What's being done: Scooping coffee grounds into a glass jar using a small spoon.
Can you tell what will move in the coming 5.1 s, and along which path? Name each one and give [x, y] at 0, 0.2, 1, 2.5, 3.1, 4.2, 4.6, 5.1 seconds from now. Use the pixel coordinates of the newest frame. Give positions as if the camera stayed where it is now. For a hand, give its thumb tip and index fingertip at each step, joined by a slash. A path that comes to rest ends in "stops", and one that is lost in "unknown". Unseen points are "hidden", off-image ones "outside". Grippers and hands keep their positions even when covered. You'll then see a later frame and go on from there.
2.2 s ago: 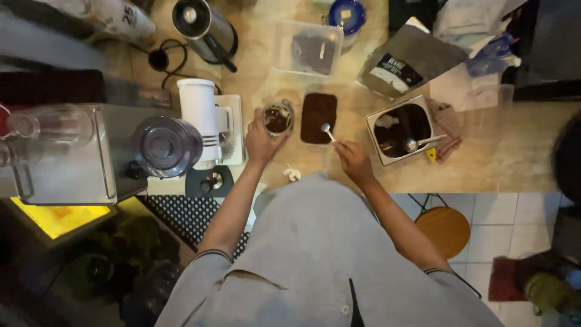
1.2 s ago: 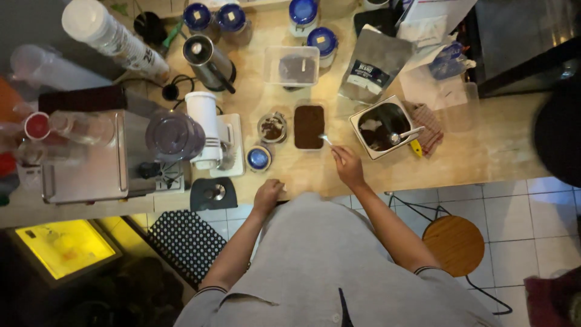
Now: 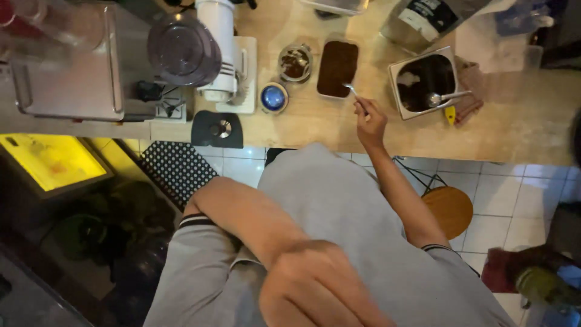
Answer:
clear glass jar: [295, 63] [295, 63] [295, 63] [306, 117] [289, 141] [293, 125] [310, 125] [353, 139]
small metal spoon: [353, 93] [354, 90] [338, 66] hidden [288, 161] [351, 103] [347, 88] [377, 104]
left hand: outside [347, 324]/[376, 325] [303, 99]/[287, 70] [306, 139]/[307, 94] [278, 164]/[289, 124] [297, 150]/[286, 103] [324, 146]/[305, 102] [358, 161]/[351, 116]
right hand: [356, 106]/[356, 98] [358, 103]/[356, 94] [349, 76]/[345, 73] [313, 123]/[313, 118] [291, 162]/[284, 164] [366, 110]/[361, 109] [347, 103]/[343, 97] [391, 114]/[383, 110]

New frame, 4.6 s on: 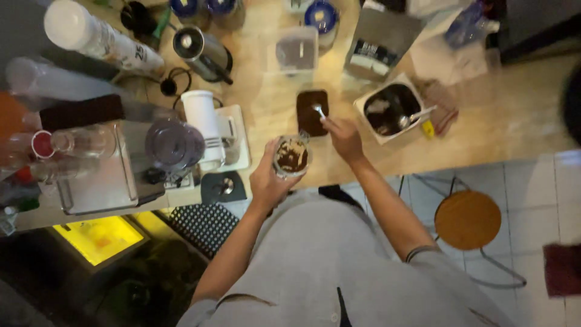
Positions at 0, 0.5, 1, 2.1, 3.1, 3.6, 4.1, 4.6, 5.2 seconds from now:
clear glass jar: [290, 155] [336, 156] [337, 156] [298, 142] [289, 125] [285, 121] [285, 124] stops
small metal spoon: [320, 113] [351, 118] [383, 120] hidden [300, 135] [296, 126] [291, 118] [298, 119] [278, 140]
left hand: [309, 171]/[279, 137] [347, 176]/[327, 137] [342, 179]/[330, 136] [303, 166]/[294, 121] [292, 150]/[276, 105] [290, 146]/[274, 100] [292, 149]/[278, 102] stops
right hand: [325, 125]/[320, 121] [367, 123]/[359, 122] [408, 137]/[398, 127] [303, 159]/[305, 159] [304, 140]/[302, 136] [294, 126]/[286, 120] [298, 128]/[295, 125] [307, 135]/[296, 127] [290, 152]/[291, 153]

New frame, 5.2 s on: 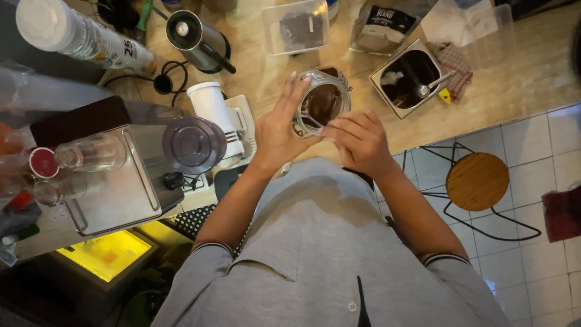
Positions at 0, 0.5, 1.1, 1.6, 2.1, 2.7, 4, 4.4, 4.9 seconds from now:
clear glass jar: [321, 103] [318, 104] [316, 102] [314, 101] [312, 94] [301, 100] [342, 131] [382, 145] [456, 143]
small metal spoon: [314, 123] [332, 100] [333, 107] [324, 117] [313, 115] [335, 100] hidden hidden hidden
left hand: [325, 133]/[308, 80] [323, 133]/[307, 79] [313, 136]/[307, 79] [327, 122]/[299, 83] [323, 111]/[295, 79] [309, 117]/[288, 85] [352, 152]/[339, 107] [383, 167]/[387, 120] [450, 165]/[469, 119]
right hand: [331, 134]/[328, 136] [344, 117]/[332, 112] [342, 118]/[335, 113] [333, 133]/[328, 124] [327, 118]/[316, 115] [358, 98]/[348, 96] [353, 141]/[346, 133] [392, 159]/[391, 151] [469, 166]/[464, 158]

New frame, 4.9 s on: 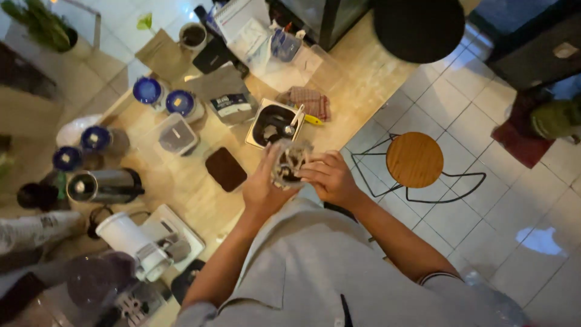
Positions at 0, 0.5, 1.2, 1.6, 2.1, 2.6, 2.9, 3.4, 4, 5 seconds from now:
clear glass jar: [290, 164] [330, 115] [324, 111] [286, 127] [209, 164] [173, 198] [169, 203] [172, 201] [165, 197] [149, 180]
small metal spoon: hidden hidden [333, 127] [296, 140] [237, 175] [176, 211] [174, 214] [170, 220] [177, 208] [185, 154]
left hand: [305, 181]/[280, 145] [337, 145]/[317, 97] [345, 134]/[306, 97] [306, 157]/[267, 115] [233, 185]/[182, 156] [199, 212]/[147, 190] [197, 216]/[142, 193] [197, 215]/[148, 193] [187, 209]/[140, 194] [169, 181]/[129, 176]
right hand: [301, 179]/[296, 174] [361, 139]/[349, 139] [342, 133]/[339, 136] [313, 140]/[307, 145] [226, 172]/[230, 174] [180, 206]/[179, 207] [180, 208]/[179, 205] [182, 221]/[184, 227] [189, 209]/[185, 207] [195, 136]/[192, 142]

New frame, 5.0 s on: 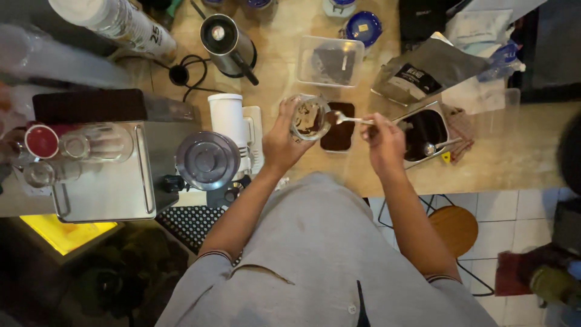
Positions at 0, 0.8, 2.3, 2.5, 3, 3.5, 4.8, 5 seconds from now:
clear glass jar: [308, 118] [311, 131] [329, 141] [319, 132] [309, 129] [323, 141] [326, 143] [327, 138]
small metal spoon: [351, 119] [368, 121] [343, 152] [364, 143] [358, 131] [344, 157] [334, 152] [340, 144]
left hand: [320, 133]/[298, 101] [323, 152]/[301, 109] [326, 165]/[323, 116] [324, 158]/[312, 110] [319, 150]/[297, 110] [316, 164]/[322, 122] [323, 161]/[322, 125] [322, 161]/[322, 121]
right hand: [378, 116]/[369, 116] [379, 136]/[375, 131] [367, 149]/[360, 154] [397, 143]/[386, 147] [362, 145]/[360, 139] [356, 162]/[354, 161] [345, 150]/[336, 150] [366, 145]/[355, 144]

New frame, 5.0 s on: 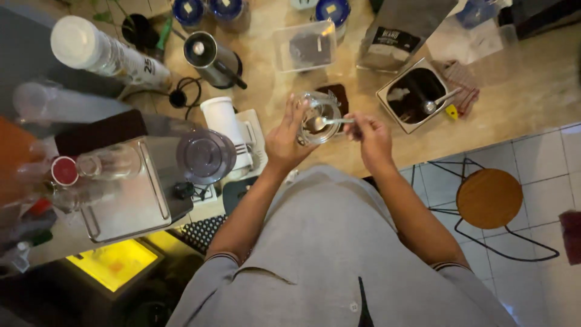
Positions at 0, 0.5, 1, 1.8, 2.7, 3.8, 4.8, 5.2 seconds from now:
clear glass jar: [319, 117] [294, 116] [302, 120] [318, 126] [317, 127] [319, 122] [314, 117] [312, 117]
small metal spoon: [333, 121] [345, 105] [352, 110] [328, 124] [335, 121] [317, 135] [328, 133] [324, 132]
left hand: [321, 141]/[308, 101] [310, 134]/[279, 99] [315, 140]/[289, 102] [324, 152]/[310, 106] [326, 148]/[309, 108] [322, 145]/[312, 109] [315, 133]/[311, 104] [314, 136]/[307, 102]
right hand: [358, 115]/[347, 117] [358, 114]/[351, 115] [383, 117]/[368, 124] [336, 137]/[329, 134] [340, 137]/[334, 131] [333, 144]/[325, 145] [335, 132]/[327, 133] [338, 129]/[327, 129]

